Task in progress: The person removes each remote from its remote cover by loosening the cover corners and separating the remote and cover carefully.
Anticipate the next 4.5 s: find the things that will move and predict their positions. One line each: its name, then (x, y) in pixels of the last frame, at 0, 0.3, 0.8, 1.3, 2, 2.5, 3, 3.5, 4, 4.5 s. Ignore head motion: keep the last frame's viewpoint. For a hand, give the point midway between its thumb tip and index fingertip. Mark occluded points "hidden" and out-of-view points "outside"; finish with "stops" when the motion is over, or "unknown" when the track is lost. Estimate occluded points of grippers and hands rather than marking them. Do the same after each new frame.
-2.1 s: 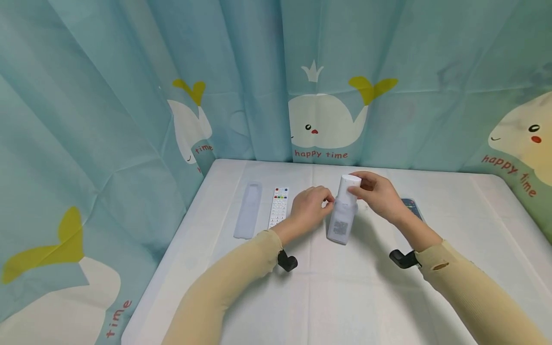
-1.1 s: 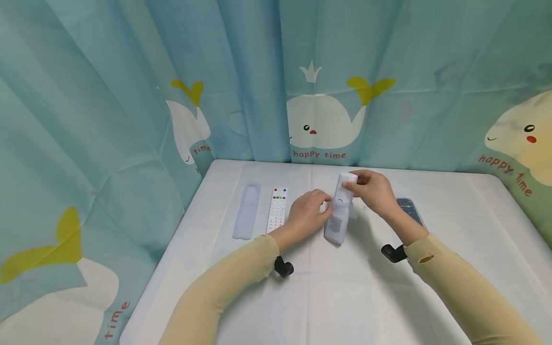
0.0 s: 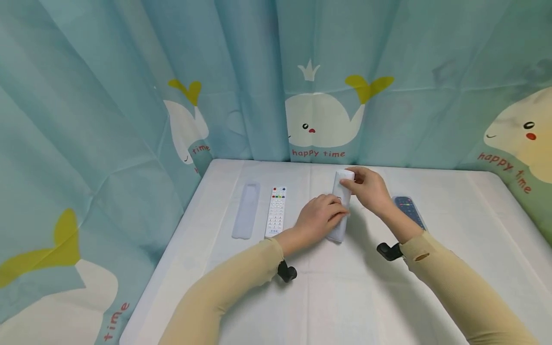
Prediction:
left hand: (345, 214) (326, 205) (327, 205) (325, 215) (331, 207) (343, 212) (344, 214) stops
right hand: (344, 176) (345, 177) (343, 179) (344, 180) (353, 165) (349, 167) (348, 169) stops

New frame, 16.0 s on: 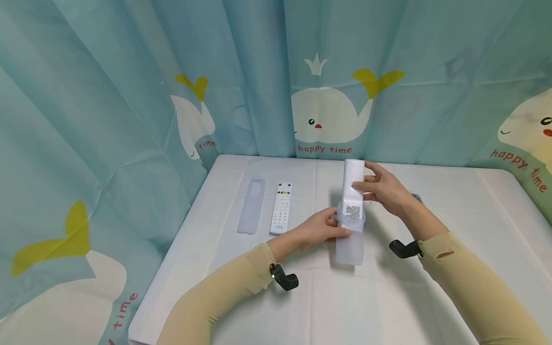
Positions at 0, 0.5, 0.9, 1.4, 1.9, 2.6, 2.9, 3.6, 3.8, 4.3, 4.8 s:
white remote control: (353, 194) (352, 191) (351, 191) (351, 192) (352, 193) (349, 193) (351, 192) (373, 170) (372, 170) (366, 173) (352, 191)
translucent silicone remote cover: (350, 237) (349, 236) (347, 238) (345, 242) (346, 247) (339, 245) (338, 247) (337, 243) (337, 241) (322, 235) (315, 233)
left hand: (350, 224) (349, 221) (348, 223) (347, 226) (350, 226) (343, 220) (342, 224) (338, 224) (337, 223) (319, 218) (311, 216)
right hand: (358, 172) (359, 168) (357, 169) (357, 170) (356, 169) (355, 179) (356, 177) (380, 160) (378, 162) (370, 168) (355, 193)

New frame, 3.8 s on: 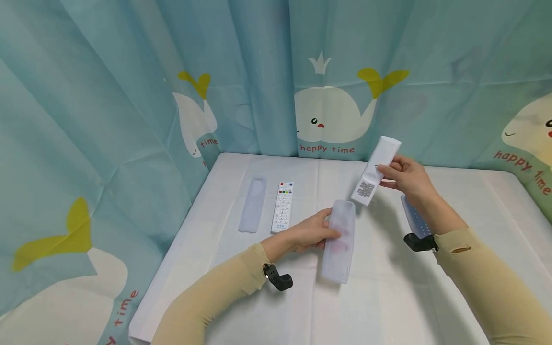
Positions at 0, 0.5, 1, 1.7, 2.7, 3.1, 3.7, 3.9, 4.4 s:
white remote control: (375, 171) (371, 174) (355, 192) (343, 209) (347, 213) (347, 214) (347, 208) stops
translucent silicone remote cover: (339, 241) (325, 235) (317, 233) (313, 229) (318, 209) stops
left hand: (339, 223) (321, 218) (313, 216) (309, 212) (316, 191) (316, 192) (313, 192) (315, 192) (338, 195)
right hand: (381, 162) (373, 168) (357, 193) (348, 209) (352, 216) (358, 220) (365, 224) (369, 223) (382, 217)

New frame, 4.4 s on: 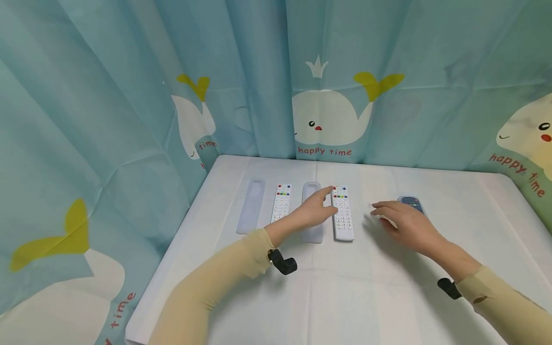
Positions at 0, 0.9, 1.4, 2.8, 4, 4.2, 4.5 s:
dark remote in translucent cover: (414, 206) (416, 220) (418, 220) (419, 220) (381, 217) (377, 222) (368, 228)
left hand: (336, 196) (385, 224) (402, 222) (413, 218) (374, 211) (368, 216) (359, 223)
right hand: (379, 218) (422, 203) (432, 211) (426, 216) (386, 215) (380, 222) (370, 230)

